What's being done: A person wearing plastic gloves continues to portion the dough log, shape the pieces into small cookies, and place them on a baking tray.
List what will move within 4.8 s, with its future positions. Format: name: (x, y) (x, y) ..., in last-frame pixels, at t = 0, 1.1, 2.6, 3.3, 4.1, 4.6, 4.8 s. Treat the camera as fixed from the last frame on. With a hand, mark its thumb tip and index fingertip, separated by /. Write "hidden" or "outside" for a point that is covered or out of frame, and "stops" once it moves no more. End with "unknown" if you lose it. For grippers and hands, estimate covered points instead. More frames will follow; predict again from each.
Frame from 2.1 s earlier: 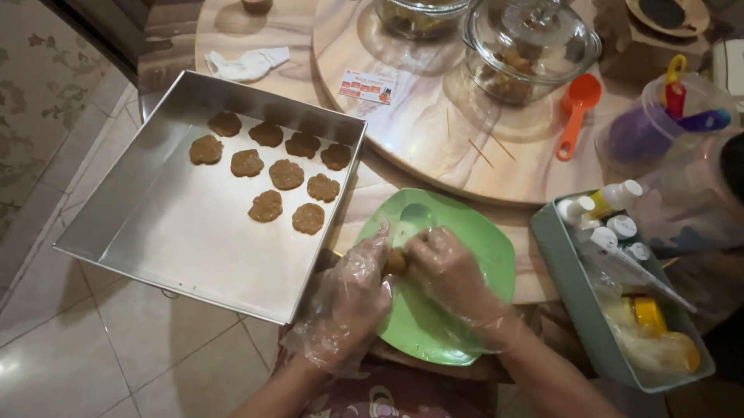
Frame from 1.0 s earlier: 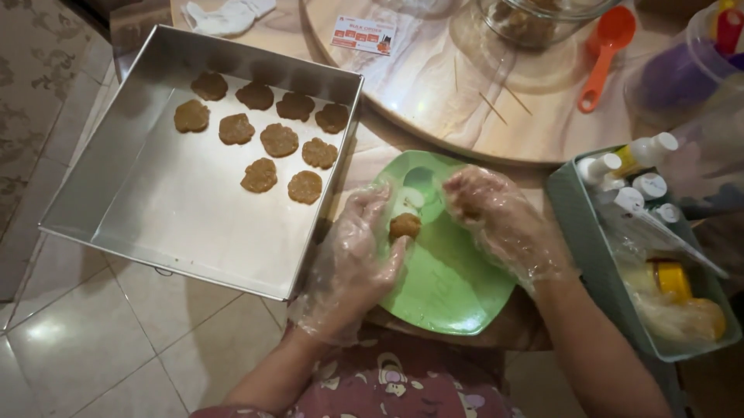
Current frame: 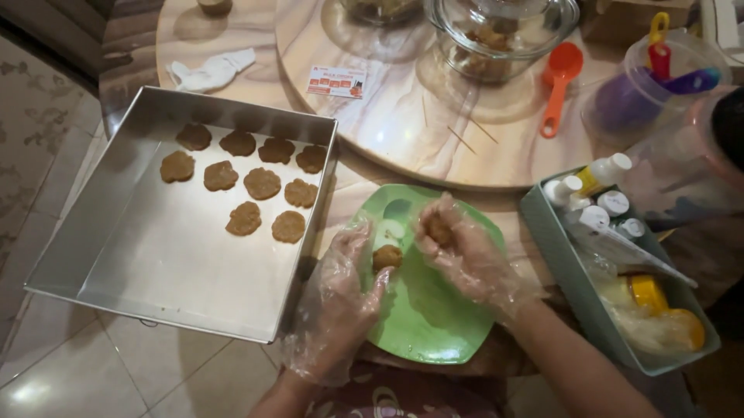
small brown cookie dough piece: (438, 230) (434, 239) hidden hidden (395, 261) (398, 257) (402, 257)
left hand: (388, 270)/(372, 222) (388, 270)/(371, 222) (386, 275)/(372, 228) (396, 275)/(381, 229) (381, 279)/(385, 255) (385, 265)/(389, 250) (397, 269)/(393, 252)
right hand: (446, 198)/(427, 227) (445, 215)/(421, 238) (426, 230)/(408, 251) (404, 252)/(395, 245) (385, 274)/(388, 264) (395, 267)/(390, 251) (401, 260)/(396, 256)

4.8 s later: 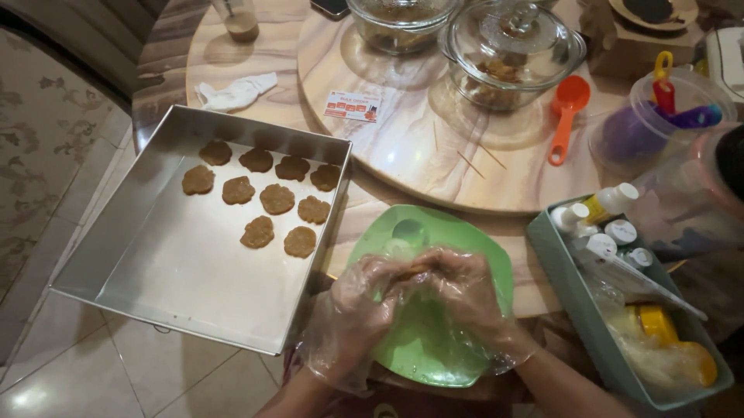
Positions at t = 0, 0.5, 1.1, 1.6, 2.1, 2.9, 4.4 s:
left hand: (410, 281)/(406, 265) (410, 281)/(406, 266) (387, 287)/(398, 272) (401, 282)/(399, 269) (381, 283)/(396, 273) (393, 278)/(396, 272) (403, 286)/(400, 276)

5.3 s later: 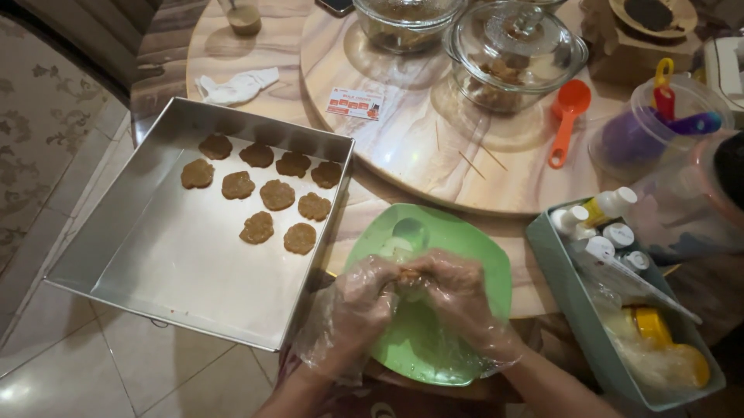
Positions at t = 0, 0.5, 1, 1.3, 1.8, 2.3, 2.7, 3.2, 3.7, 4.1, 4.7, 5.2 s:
small brown cookie dough piece: (408, 274) (408, 269) (409, 264) (409, 271) (402, 261) (409, 265) (406, 259) (413, 255) (405, 256) (410, 267) (406, 259) (409, 267)
left hand: (390, 283)/(398, 274) (395, 278)/(405, 267) (410, 278)/(404, 261) (392, 270)/(401, 265) (406, 270)/(398, 255) (391, 275)/(403, 259) (406, 279)/(397, 260) (402, 271)/(401, 257) (403, 268)/(405, 247) (391, 270)/(402, 261) (401, 270)/(401, 250) (402, 270)/(400, 242)
right hand: (404, 281)/(401, 269) (420, 265)/(409, 257) (422, 258)/(421, 251) (415, 269)/(406, 260) (413, 262)/(405, 243) (414, 269)/(409, 256) (411, 269)/(409, 247) (416, 260)/(414, 248) (415, 264)/(412, 240) (428, 267)/(408, 259) (405, 273)/(406, 258) (410, 273)/(410, 262)

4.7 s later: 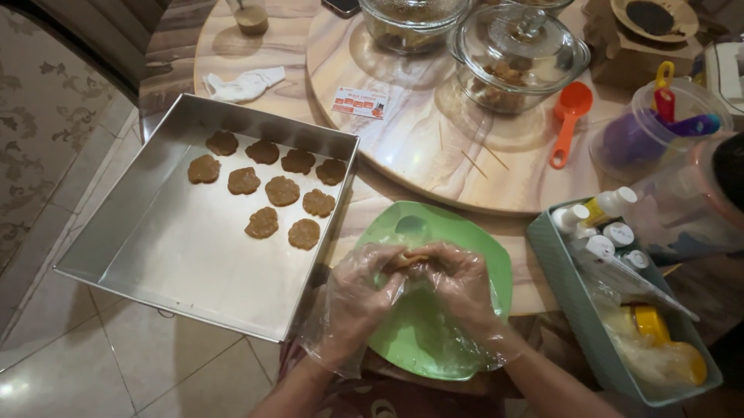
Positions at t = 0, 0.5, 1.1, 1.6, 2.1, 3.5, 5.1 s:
brown dough log: hidden hidden hidden hidden hidden (376, 276) (398, 274)
small brown cookie dough piece: (410, 259) (413, 267) (418, 262) (390, 250) (392, 270) (190, 214) (237, 217)
left hand: (404, 270)/(405, 250) (406, 269)/(404, 242) (406, 269)/(403, 248) (397, 255)/(394, 229) (382, 247)/(388, 230) (181, 213)/(186, 198) (384, 316)/(385, 302)
right hand: (409, 273)/(410, 258) (414, 273)/(414, 262) (411, 254)/(408, 249) (447, 264)/(422, 224) (398, 292)/(381, 252) (433, 247)/(423, 235) (403, 283)/(400, 262)

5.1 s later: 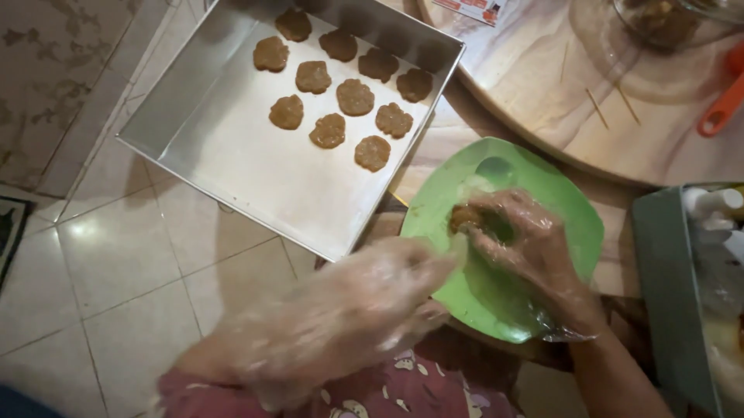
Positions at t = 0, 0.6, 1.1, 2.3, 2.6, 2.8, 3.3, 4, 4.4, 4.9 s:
brown dough log: (465, 218) (472, 222) (463, 226) (474, 227) (474, 217) (485, 213) (482, 215) (487, 215) (486, 214) (489, 220)
small brown cookie dough piece: hidden hidden hidden hidden hidden hidden (542, 194) (543, 212) hidden hidden
left hand: (446, 265)/(448, 248) (466, 246)/(467, 223) (458, 236)/(462, 223) (465, 239)/(467, 224) (471, 229)/(475, 215) (481, 225)/(489, 218) (481, 224)/(487, 219) (481, 226)/(491, 218) (478, 224)/(492, 222) (481, 231)/(494, 228)
right hand: (464, 228)/(467, 205) (467, 223)/(474, 219) (475, 234)/(475, 227) (483, 235)/(485, 221) (530, 195)/(524, 205) (528, 200)/(515, 212) (544, 200)/(522, 184) (547, 185)/(529, 210) (559, 190)/(529, 174) (576, 183)/(564, 243)

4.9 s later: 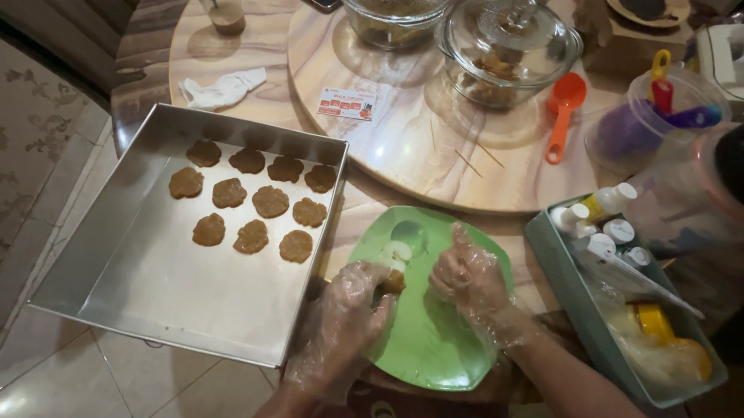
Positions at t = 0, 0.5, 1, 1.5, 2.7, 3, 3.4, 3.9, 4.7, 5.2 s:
small brown cookie dough piece: hidden hidden (413, 254) (418, 266) (417, 263) (415, 269) (414, 278) (408, 263) (409, 265) (409, 275)
left hand: (391, 294)/(401, 287) (387, 294)/(394, 278) (397, 300)/(391, 250) (416, 276)/(415, 247) (395, 277)/(409, 263) (398, 277)/(401, 259) (395, 268)/(391, 251) (409, 279)/(401, 246) (408, 276)/(404, 238) (389, 282)/(404, 246)
right hand: (458, 229)/(465, 282) (447, 241)/(442, 270) (414, 262)/(400, 254) (417, 269)/(414, 260) (409, 276)/(415, 256) (409, 278)/(406, 261) (415, 275)/(404, 273) (418, 266)/(407, 247) (416, 267)/(413, 242) (409, 275)/(407, 268)

